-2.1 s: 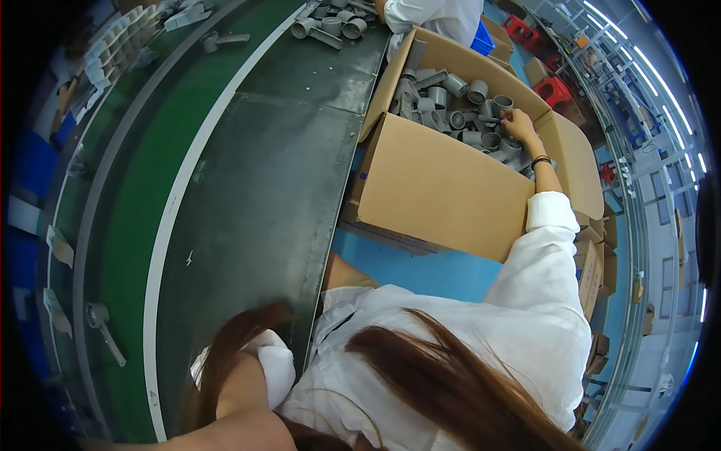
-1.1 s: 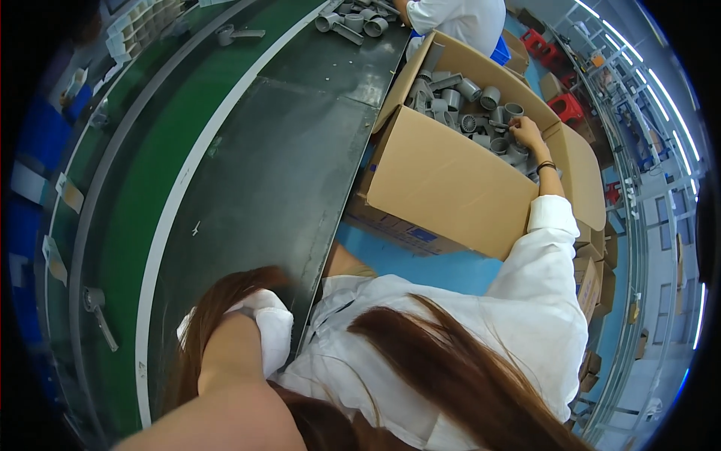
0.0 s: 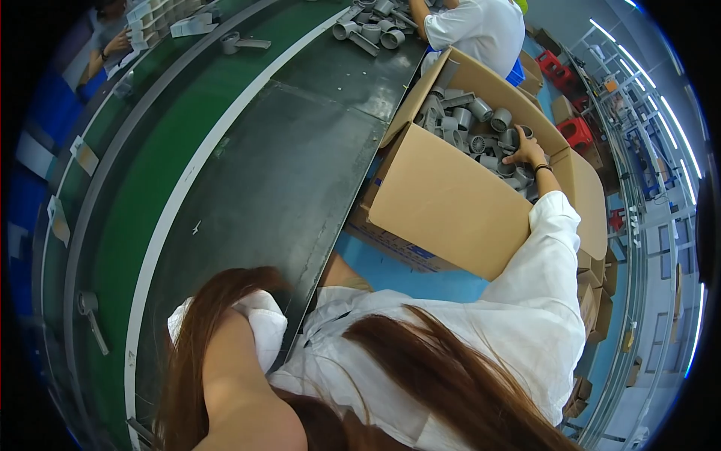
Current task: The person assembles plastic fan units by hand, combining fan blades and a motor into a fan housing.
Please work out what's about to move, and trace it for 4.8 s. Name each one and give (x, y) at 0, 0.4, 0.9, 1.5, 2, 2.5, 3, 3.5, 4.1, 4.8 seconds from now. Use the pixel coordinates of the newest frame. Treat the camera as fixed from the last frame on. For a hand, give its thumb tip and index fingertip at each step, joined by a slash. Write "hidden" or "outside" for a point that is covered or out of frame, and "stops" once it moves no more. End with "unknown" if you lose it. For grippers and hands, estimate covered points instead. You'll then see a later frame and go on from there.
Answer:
first bunch of gray fan housings: (516, 140) (516, 138) (514, 133) (516, 132) (529, 135) (437, 32) (100, 445) outside outside (139, 435)
right hand: (507, 164)/(517, 124) (503, 157)/(515, 123) (512, 147)/(512, 117) (517, 148)/(518, 115) (528, 131)/(538, 104) (447, 55)/(450, 8) unknown

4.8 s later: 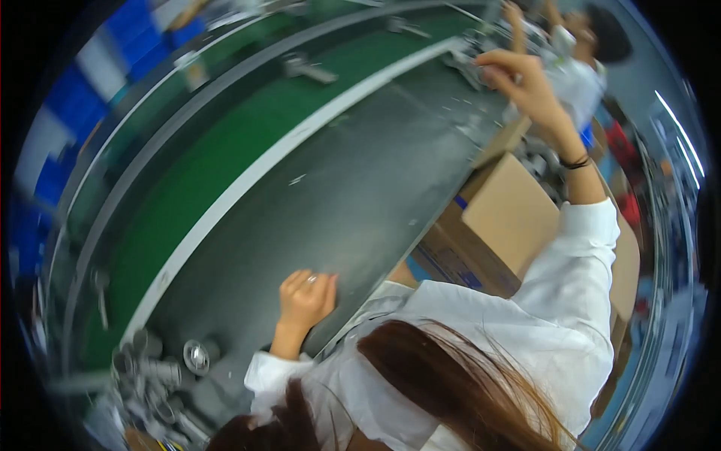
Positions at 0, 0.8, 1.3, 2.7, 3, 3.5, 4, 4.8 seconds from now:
second bunch of gray fan housings: hidden (588, 232) (588, 224) (589, 220) (603, 206) (612, 107) (127, 266) (139, 401)
left hand: (334, 273)/(326, 283) (371, 285)/(367, 291) (372, 281)/(364, 288) (360, 281)/(356, 287) (361, 285)/(358, 290) (364, 289)/(357, 300) (310, 323)/(306, 339) (223, 411)/(216, 415)
right hand: (494, 79)/(482, 70) (583, 241)/(601, 220) (585, 237)/(592, 222) (592, 226)/(594, 211) (609, 210)/(614, 197) (620, 134)/(619, 107) (127, 240)/(97, 226) (125, 397)/(113, 385)

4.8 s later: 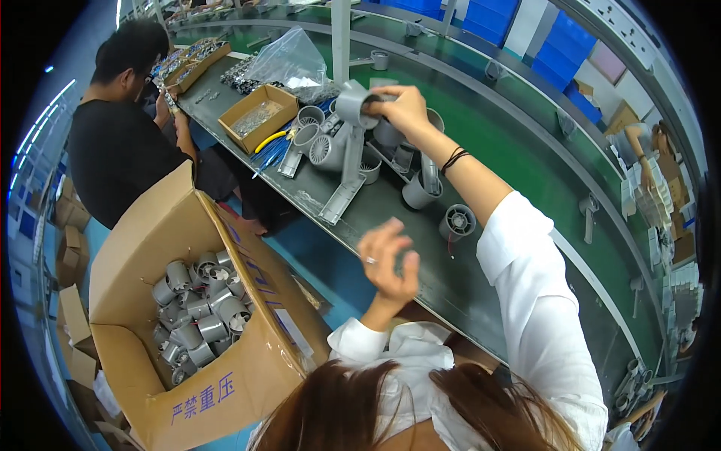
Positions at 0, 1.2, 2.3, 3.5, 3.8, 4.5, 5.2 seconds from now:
second bunch of gray fan housings: (351, 126) (380, 131) stops
gray fan housing with handle: hidden (549, 210) (511, 263) (518, 271) (512, 272) (532, 285) (558, 276)
cylindrical motor unit with white fan blades and wire: (457, 222) (457, 222) (457, 222) (457, 222) (449, 224) (570, 273) (571, 283)
left hand: (410, 250)/(399, 240) (377, 185)/(313, 177) (484, 286)/(490, 254) (493, 268)/(497, 291) (482, 277)/(484, 290) (498, 294)/(513, 272) (543, 288)/(555, 256)
right hand: (360, 110)/(366, 96) (546, 257)/(536, 242) (543, 268)/(536, 264) (448, 222)/(440, 192) (432, 244)/(425, 199) (582, 266)/(566, 250) (588, 271)/(562, 264)

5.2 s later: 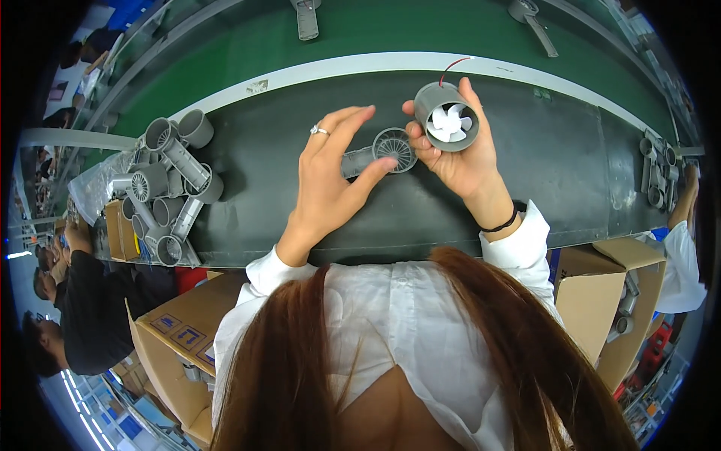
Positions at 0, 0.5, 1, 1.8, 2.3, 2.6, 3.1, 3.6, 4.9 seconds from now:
cylindrical motor unit with white fan blades and wire: (446, 116) (438, 131) (446, 131) (445, 131) (447, 128) (445, 130) (446, 130) (454, 134) (423, 155)
left hand: (390, 163)/(370, 113) (415, 164)/(419, 139) (432, 171)/(422, 144) (425, 171)/(437, 159) (420, 168)/(439, 154) (417, 170)/(440, 156) (416, 170)/(440, 155) (424, 197)/(436, 185) (376, 169)/(386, 181)
right hand: (469, 79)/(406, 104) (462, 94)/(406, 108) (487, 100)/(421, 105) (481, 97)/(421, 110) (486, 97)/(418, 110) (484, 98)/(421, 111) (485, 97)/(424, 108) (494, 119)/(438, 94) (391, 196)/(413, 151)

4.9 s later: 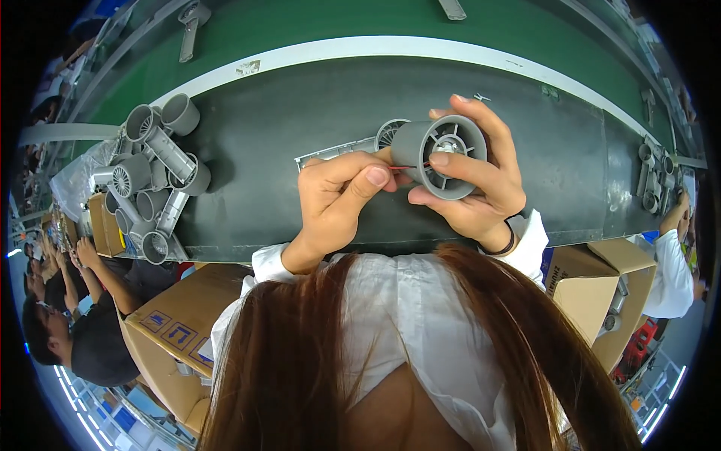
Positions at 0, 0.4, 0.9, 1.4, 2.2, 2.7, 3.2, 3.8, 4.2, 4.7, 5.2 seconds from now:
gray fan housing with handle: (370, 147) (370, 147) (370, 147) (376, 150) (383, 145) (381, 152) (383, 161) (382, 165) (382, 165) (381, 167) (385, 175)
cylindrical motor unit with white fan blades and wire: (439, 156) (432, 149) (418, 157) (435, 124) (404, 136) (400, 140) (403, 143) (404, 149) (408, 155) (409, 157) (410, 163)
left hand: (386, 167)/(394, 178) (377, 167)/(394, 175) (375, 165)/(378, 177) (372, 146)/(358, 145) (383, 161)/(374, 149) (374, 161)/(370, 155) (380, 164)/(373, 161) (379, 167)/(374, 164) (380, 168)/(375, 163) (377, 169)/(373, 167) (370, 175)/(370, 173)
right hand: (400, 196)/(430, 151) (404, 191)/(431, 152) (388, 189)/(404, 156) (416, 143)/(418, 125) (397, 154)/(391, 142) (399, 166)/(401, 139) (413, 168)/(421, 147) (403, 168)/(420, 154) (403, 171)/(425, 161) (404, 180)/(424, 169) (399, 181)/(426, 176)

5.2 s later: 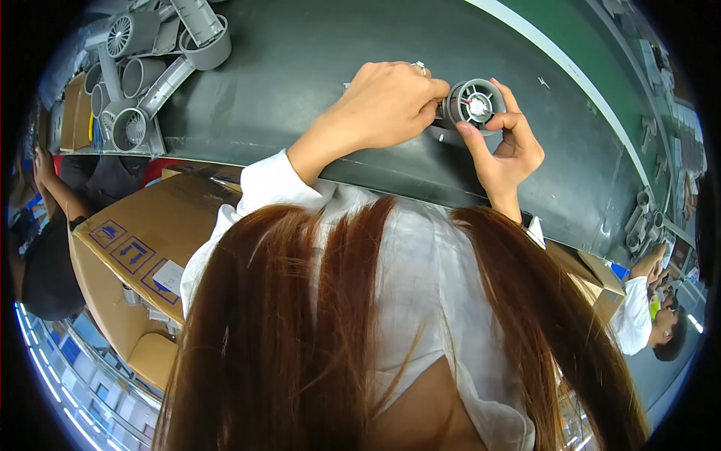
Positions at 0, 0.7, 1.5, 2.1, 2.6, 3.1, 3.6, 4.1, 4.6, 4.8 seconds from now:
gray fan housing with handle: (442, 108) (448, 107) (456, 112) (452, 110) (445, 109) (440, 111) (434, 115) (430, 122) stops
cylindrical motor unit with white fan blades and wire: (475, 105) (478, 104) (484, 111) (482, 112) (476, 112) (470, 112) (465, 111) (463, 117) stops
left hand: (426, 102)/(426, 100) (436, 111)/(432, 103) (441, 119)/(437, 112) (443, 126)/(434, 118) (428, 137)/(429, 129) (418, 136)/(421, 129) (403, 137)/(417, 128) (407, 127)/(408, 121) (407, 131)/(412, 122) (405, 135)/(414, 125)
right hand: (457, 118)/(487, 124) (447, 120)/(489, 74) (463, 128)/(479, 79) (458, 125)/(479, 78) (463, 129)/(472, 74) (460, 132)/(470, 77) (450, 126)/(470, 77) (446, 132)/(468, 83) (440, 131)/(465, 85) (440, 128)/(465, 89)

